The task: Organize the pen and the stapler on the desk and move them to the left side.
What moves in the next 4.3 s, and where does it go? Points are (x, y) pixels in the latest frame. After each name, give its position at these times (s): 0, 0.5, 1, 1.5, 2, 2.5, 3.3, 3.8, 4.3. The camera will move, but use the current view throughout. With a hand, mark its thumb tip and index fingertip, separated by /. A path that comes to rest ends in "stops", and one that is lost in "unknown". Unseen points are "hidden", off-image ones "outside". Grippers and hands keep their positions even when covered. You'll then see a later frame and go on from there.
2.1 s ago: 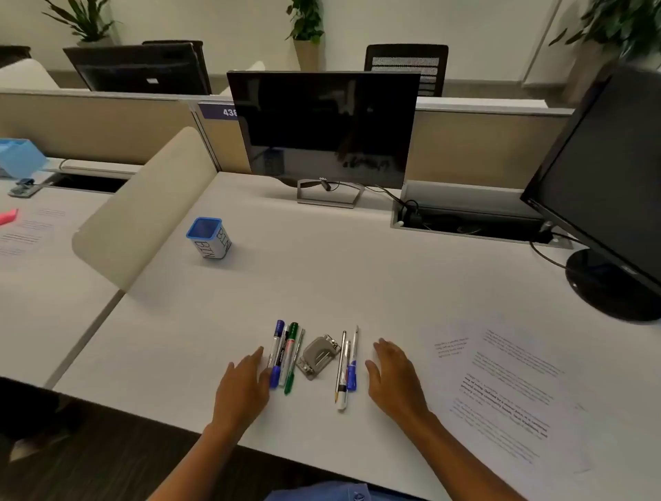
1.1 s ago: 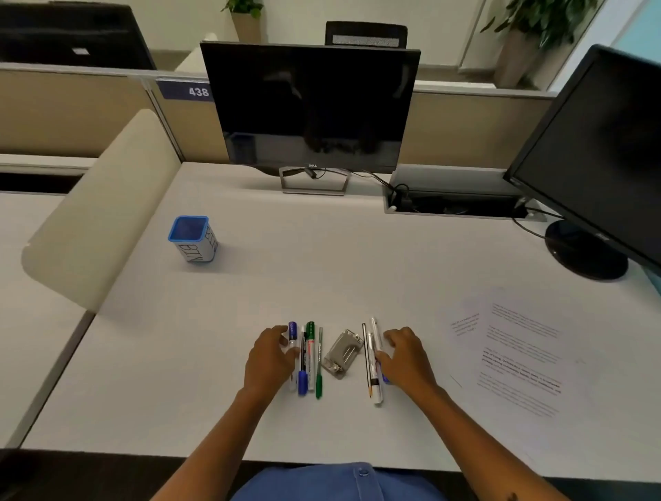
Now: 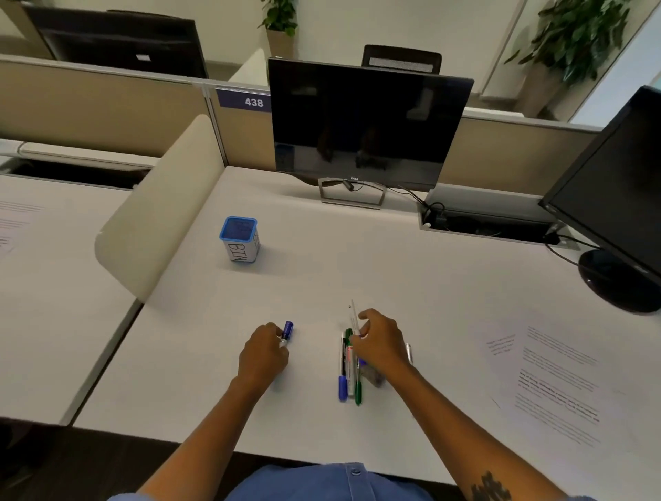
blue-capped marker: (284, 339) (201, 338) (178, 332) (176, 332) (178, 334) (177, 349) stops
white pen with blue cap: (356, 329) (242, 352) (192, 347) (186, 346) stops
white marker with black band: (409, 353) (409, 353) (409, 353) (409, 353) (409, 353) (409, 353) (415, 385) (414, 385) (422, 393)
left hand: (278, 344)/(278, 334) (197, 346)/(197, 336) (179, 343)/(177, 331) (173, 339)/(173, 334) (179, 338)/(171, 331) (266, 330)/(249, 314) (356, 359)/(341, 343) (356, 362)/(341, 349) (349, 362)/(332, 350)
right hand: (352, 338)/(356, 319) (232, 356)/(249, 335) (179, 355)/(201, 326) (174, 355)/(193, 329) (188, 353)/(206, 330) (286, 333)/(288, 320) (407, 339)/(412, 335) (406, 359)/(414, 342) (409, 362)/(416, 350)

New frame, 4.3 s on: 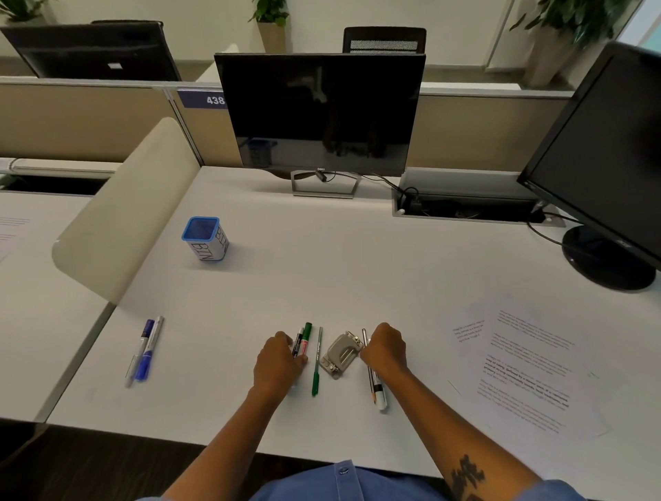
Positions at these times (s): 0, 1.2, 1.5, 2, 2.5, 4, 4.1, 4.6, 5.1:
clear pen with blue cap: (296, 350) (262, 348) (226, 342) (129, 345) (119, 355) (133, 337) (131, 341) (125, 359) (125, 359)
white marker with black band: (378, 382) (345, 320) (302, 309) (214, 345) (166, 353) (158, 342) stops
green-capped marker: (304, 345) (289, 349) (289, 349) (289, 349) (289, 349) (289, 349) (289, 349) (289, 349) (300, 340)
left hand: (305, 355)/(289, 343) (271, 343)/(257, 337) (238, 338)/(224, 333) (142, 339)/(128, 337) (128, 350)/(119, 346) (136, 339)/(110, 333) (151, 335)/(126, 324) (274, 345)/(257, 326) (323, 370)/(296, 336)
right hand: (366, 352)/(375, 340) (344, 321)/(346, 313) (308, 311)/(303, 303) (205, 322)/(213, 317) (158, 327)/(177, 321) (179, 332)/(191, 324) (194, 333)/(204, 324) (298, 307)/(299, 298) (365, 334)/(370, 321)

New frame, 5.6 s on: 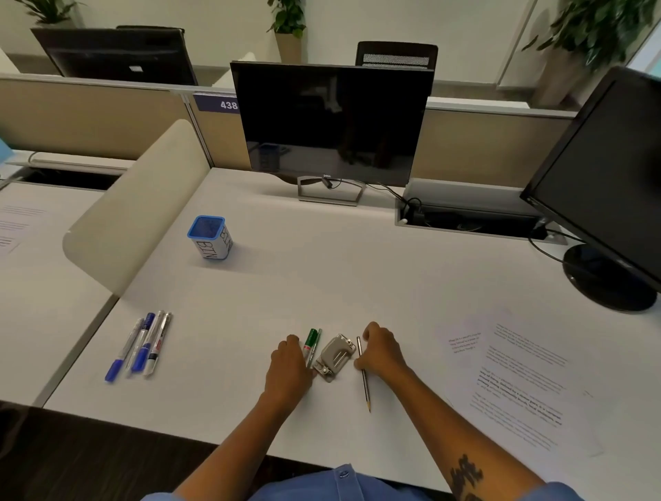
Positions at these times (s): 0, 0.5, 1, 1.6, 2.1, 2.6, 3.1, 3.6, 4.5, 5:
blue-capped marker: (140, 342) (140, 342) (140, 342) (140, 342) (140, 342) (140, 342) (140, 342) (140, 342) (127, 324) (118, 314)
white pen with blue cap: (148, 342) (148, 342) (148, 342) (148, 342) (148, 342) (148, 342) (148, 342) (148, 342) (133, 325) (138, 330)
clear pen with blue cap: (125, 351) (125, 351) (125, 351) (125, 351) (125, 351) (125, 351) (125, 351) (125, 351) (107, 352) (94, 352)
white marker with black band: (158, 345) (158, 345) (158, 345) (158, 345) (158, 345) (158, 345) (158, 345) (158, 345) (143, 328) (135, 317)
green-capped marker: (309, 345) (312, 351) (307, 347) (234, 327) (185, 328) (171, 326) (169, 331) (170, 334) (153, 333) (145, 320)
thin green pen: (314, 350) (320, 350) hidden hidden hidden hidden (159, 329) (159, 329) hidden hidden
dark striped pencil: (365, 375) (370, 373) (373, 366) (282, 324) (196, 345) (173, 341) (163, 340) (162, 342) (143, 341) (145, 319)
left hand: (317, 370)/(299, 347) (309, 364)/(299, 359) (296, 362)/(294, 359) (224, 341)/(219, 342) (180, 341)/(174, 342) (173, 337)/(163, 333) (162, 335)/(155, 327) (145, 334)/(144, 334) (138, 342)/(134, 343) (161, 328)/(148, 321)
right hand: (359, 362)/(366, 341) (364, 357)/(369, 342) (365, 349)/(371, 337) (282, 314)/(286, 302) (202, 337)/(210, 318) (184, 336)/(193, 317) (177, 334)/(186, 317) (186, 338)/(187, 326) (165, 342)/(163, 335) (180, 338)/(186, 328)

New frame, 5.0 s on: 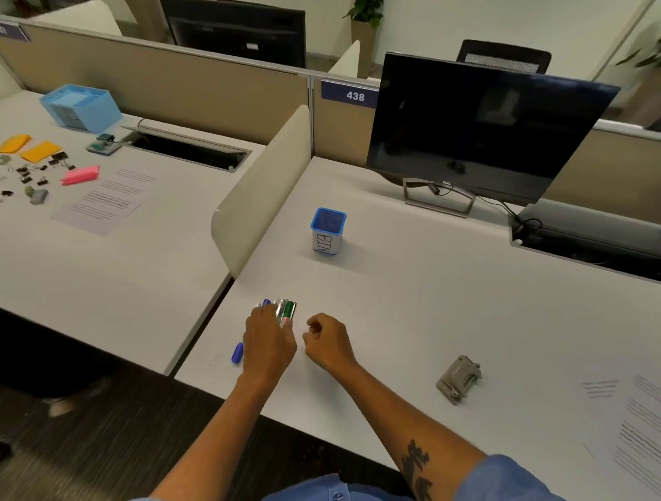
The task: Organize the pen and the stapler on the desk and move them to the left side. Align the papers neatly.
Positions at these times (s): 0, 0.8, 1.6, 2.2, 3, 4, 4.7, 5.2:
blue-capped marker: (265, 304) (278, 317) stops
white pen with blue cap: (281, 323) (306, 338) hidden hidden hidden hidden hidden hidden
clear pen with blue cap: (244, 339) (292, 344) hidden hidden hidden hidden hidden hidden
white marker with black band: (279, 309) (286, 328) stops
dark striped pencil: (293, 313) (286, 331) stops
stack of printed papers: (625, 429) (625, 429) (569, 432) (558, 430) (548, 431) (558, 433) (548, 432) (551, 427)
left hand: (292, 322)/(278, 312) (482, 335)/(448, 299) (606, 409)/(571, 363) (596, 406)/(579, 358) (593, 386)/(576, 352) (593, 356)/(580, 375) (579, 352)/(575, 369) (570, 351)/(567, 361)
right hand: (306, 334)/(309, 324) (495, 332)/(510, 309) outside outside outside (658, 369)/(643, 362) (638, 360)/(624, 351) outside/(651, 356)

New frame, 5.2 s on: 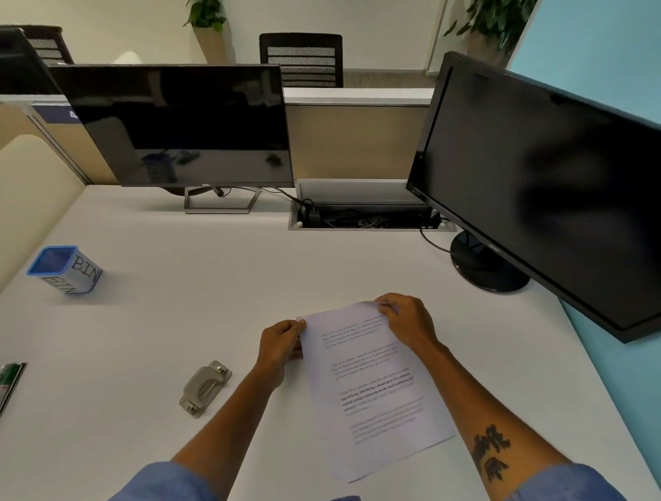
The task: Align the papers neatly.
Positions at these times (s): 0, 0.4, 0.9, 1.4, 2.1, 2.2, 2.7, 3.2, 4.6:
stack of printed papers: (372, 385) (365, 384) (359, 351) (355, 328) (362, 322) (363, 321) (366, 323) (370, 351) (362, 337)
left hand: (305, 323)/(308, 332) (316, 331)/(313, 328) (315, 299)/(317, 293) (325, 312)/(320, 300) (330, 328)/(316, 306) (330, 327)/(318, 308) (317, 332)/(317, 319) (315, 324)/(300, 289) (312, 304)/(316, 303)
right hand: (384, 307)/(379, 304) (378, 311)/(376, 304) (383, 333)/(389, 320) (385, 317)/(389, 307) (395, 324)/(406, 311) (395, 322)/(405, 311) (400, 332)/(429, 307) (420, 332)/(413, 328) (385, 330)/(411, 279)

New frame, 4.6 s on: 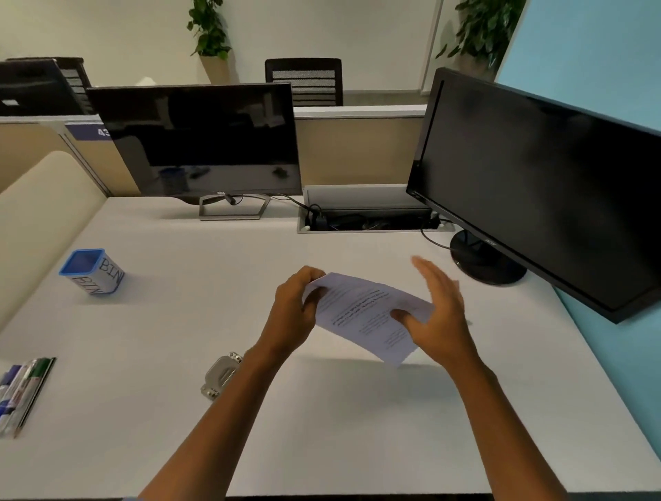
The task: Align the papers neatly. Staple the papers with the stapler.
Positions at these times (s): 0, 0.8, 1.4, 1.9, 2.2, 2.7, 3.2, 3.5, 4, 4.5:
stack of printed papers: (372, 315) (367, 285) (370, 302) (377, 310) (381, 304) (379, 314) (376, 322) (370, 354) (361, 385) (315, 399)
left hand: (326, 287)/(329, 285) (329, 287)/(334, 277) (324, 307)/(329, 302) (355, 287)/(356, 281) (318, 285)/(274, 248) (318, 313)/(319, 299) (311, 315)/(318, 307) (321, 311)/(332, 307) (253, 344)/(244, 326) (219, 374)/(221, 367)
right hand: (392, 309)/(414, 263) (407, 296)/(407, 286) (398, 315)/(403, 304) (411, 289)/(417, 257) (431, 302)/(431, 286) (424, 327)/(430, 322) (425, 331)/(440, 313) (398, 327)/(403, 292) (381, 358)/(378, 357) (345, 379)/(343, 371)

